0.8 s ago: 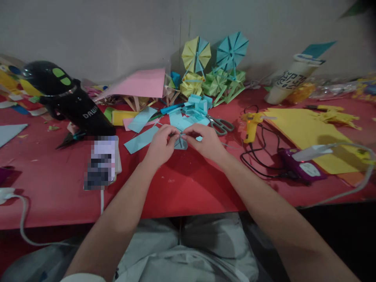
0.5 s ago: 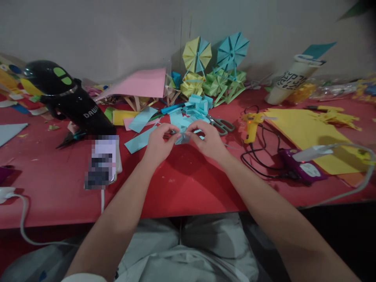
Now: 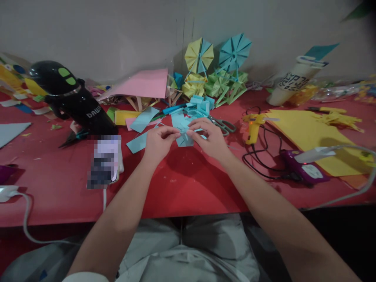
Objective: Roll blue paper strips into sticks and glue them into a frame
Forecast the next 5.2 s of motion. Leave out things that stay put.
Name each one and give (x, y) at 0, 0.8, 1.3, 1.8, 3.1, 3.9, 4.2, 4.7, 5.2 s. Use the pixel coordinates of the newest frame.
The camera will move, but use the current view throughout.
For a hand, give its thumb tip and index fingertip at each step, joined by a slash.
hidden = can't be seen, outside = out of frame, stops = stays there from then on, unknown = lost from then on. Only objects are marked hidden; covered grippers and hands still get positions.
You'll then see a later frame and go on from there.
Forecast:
small folded blue paper piece: (184, 139) (187, 140) (185, 140) (188, 142) (183, 131) (184, 132) (185, 132) (184, 137) (185, 137)
left hand: (180, 134)/(180, 134) (185, 140)/(180, 137) (183, 139)/(178, 136) (187, 140)/(184, 137) (179, 133)/(178, 124) (180, 133)/(184, 124) (184, 134)/(186, 125) (183, 132)/(185, 131) (184, 132)/(184, 133)

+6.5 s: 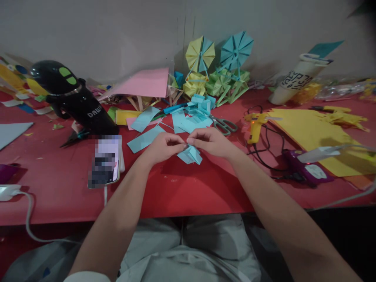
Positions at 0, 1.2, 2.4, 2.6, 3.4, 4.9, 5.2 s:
small folded blue paper piece: (190, 154) (190, 143) (184, 138) (183, 139) (185, 140) stops
left hand: (188, 147)/(185, 152) (187, 140)/(186, 138) (185, 134)/(183, 134) (183, 134)/(182, 136) (182, 134)/(182, 135) (181, 134)/(181, 134) (183, 134)/(180, 128)
right hand: (186, 141)/(189, 146) (189, 132)/(194, 138) (187, 136)/(190, 138) (185, 137)/(188, 134) (187, 133)/(188, 136) (188, 133)/(190, 133) (187, 133)/(190, 131)

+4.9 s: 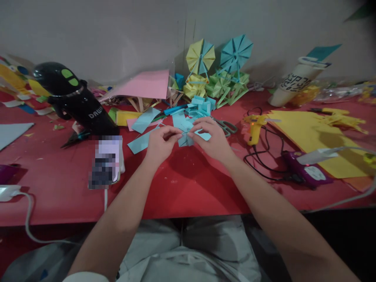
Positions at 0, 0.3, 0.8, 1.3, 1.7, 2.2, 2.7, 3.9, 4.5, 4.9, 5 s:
small folded blue paper piece: (186, 139) (186, 139) (187, 141) (186, 141) (183, 140) (183, 138) (200, 119) (199, 94) stops
blue paper strip: hidden hidden hidden (195, 123) (195, 123) (195, 123) (195, 123) (199, 130) (194, 147) (189, 146) (187, 146)
left hand: (182, 135)/(182, 135) (184, 135)/(180, 130) (184, 138)/(184, 133) (183, 139)/(183, 133) (184, 137)/(177, 139) (180, 137)/(173, 141) (180, 139)/(180, 140) (177, 138)/(177, 129) (183, 139)/(184, 139) (183, 135)/(180, 139) (184, 133)/(179, 139)
right hand: (188, 134)/(190, 134) (188, 134)/(190, 132) (186, 136)/(188, 132) (187, 136)/(183, 137) (185, 138)/(184, 139) (184, 138)/(189, 140) (203, 119)/(206, 124) (205, 123)/(200, 121) (194, 143)/(194, 144) (193, 139)/(189, 137) (191, 140)/(187, 137)

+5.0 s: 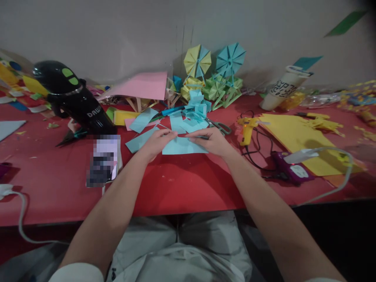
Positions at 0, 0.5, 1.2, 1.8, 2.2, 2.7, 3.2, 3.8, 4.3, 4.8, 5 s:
left hand: (182, 133)/(177, 139) (182, 137)/(180, 139) (180, 131)/(178, 138) (184, 140)/(184, 138) (184, 141)/(184, 140) (185, 144)/(185, 142) (187, 144)/(183, 144) (185, 143)/(183, 145) (182, 144)/(181, 145) stops
right hand: (189, 140)/(185, 137) (190, 137)/(186, 137) (191, 135)/(187, 135) (187, 135)/(192, 145) (185, 141)/(187, 144) (185, 144)/(187, 144) (184, 145)/(184, 147) (186, 144)/(184, 145) (187, 144)/(186, 145) stops

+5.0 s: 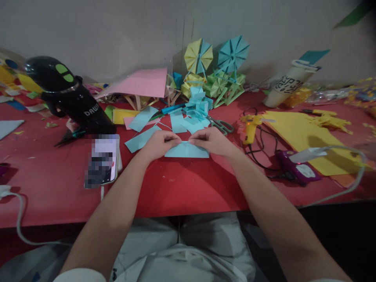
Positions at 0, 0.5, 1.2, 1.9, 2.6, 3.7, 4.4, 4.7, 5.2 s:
blue paper strip: (186, 150) (186, 148) (186, 149) (181, 150) (181, 153) (178, 155) (185, 150) (185, 150) (185, 154)
left hand: (181, 141)/(182, 143) (179, 142)/(180, 141) (183, 143)/(182, 145) (181, 144)/(179, 145) (182, 147)/(181, 149) (183, 148)/(182, 152) (171, 144)/(170, 147) (173, 143)/(172, 146) (182, 146)/(181, 149)
right hand: (189, 142)/(188, 144) (191, 142)/(191, 141) (189, 140)/(194, 145) (192, 140)/(198, 147) (188, 143)/(195, 148) (185, 145)/(188, 149) (196, 140)/(198, 144) (196, 141)/(198, 145) (187, 145)/(187, 149)

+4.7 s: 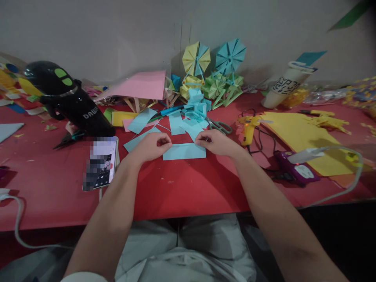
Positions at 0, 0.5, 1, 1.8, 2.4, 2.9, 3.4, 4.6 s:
left hand: (172, 145)/(170, 148) (181, 148)/(180, 151) (172, 145)/(172, 148) (179, 147)/(180, 149) (181, 148)/(181, 146) (180, 146)/(180, 145) (183, 145)/(180, 144) (182, 148)/(180, 146)
right hand: (194, 142)/(197, 147) (186, 147)/(185, 151) (194, 145)/(195, 148) (184, 147)/(184, 149) (185, 147)/(184, 147) (183, 146)/(182, 146) (182, 146)/(183, 147) (182, 148)/(185, 149)

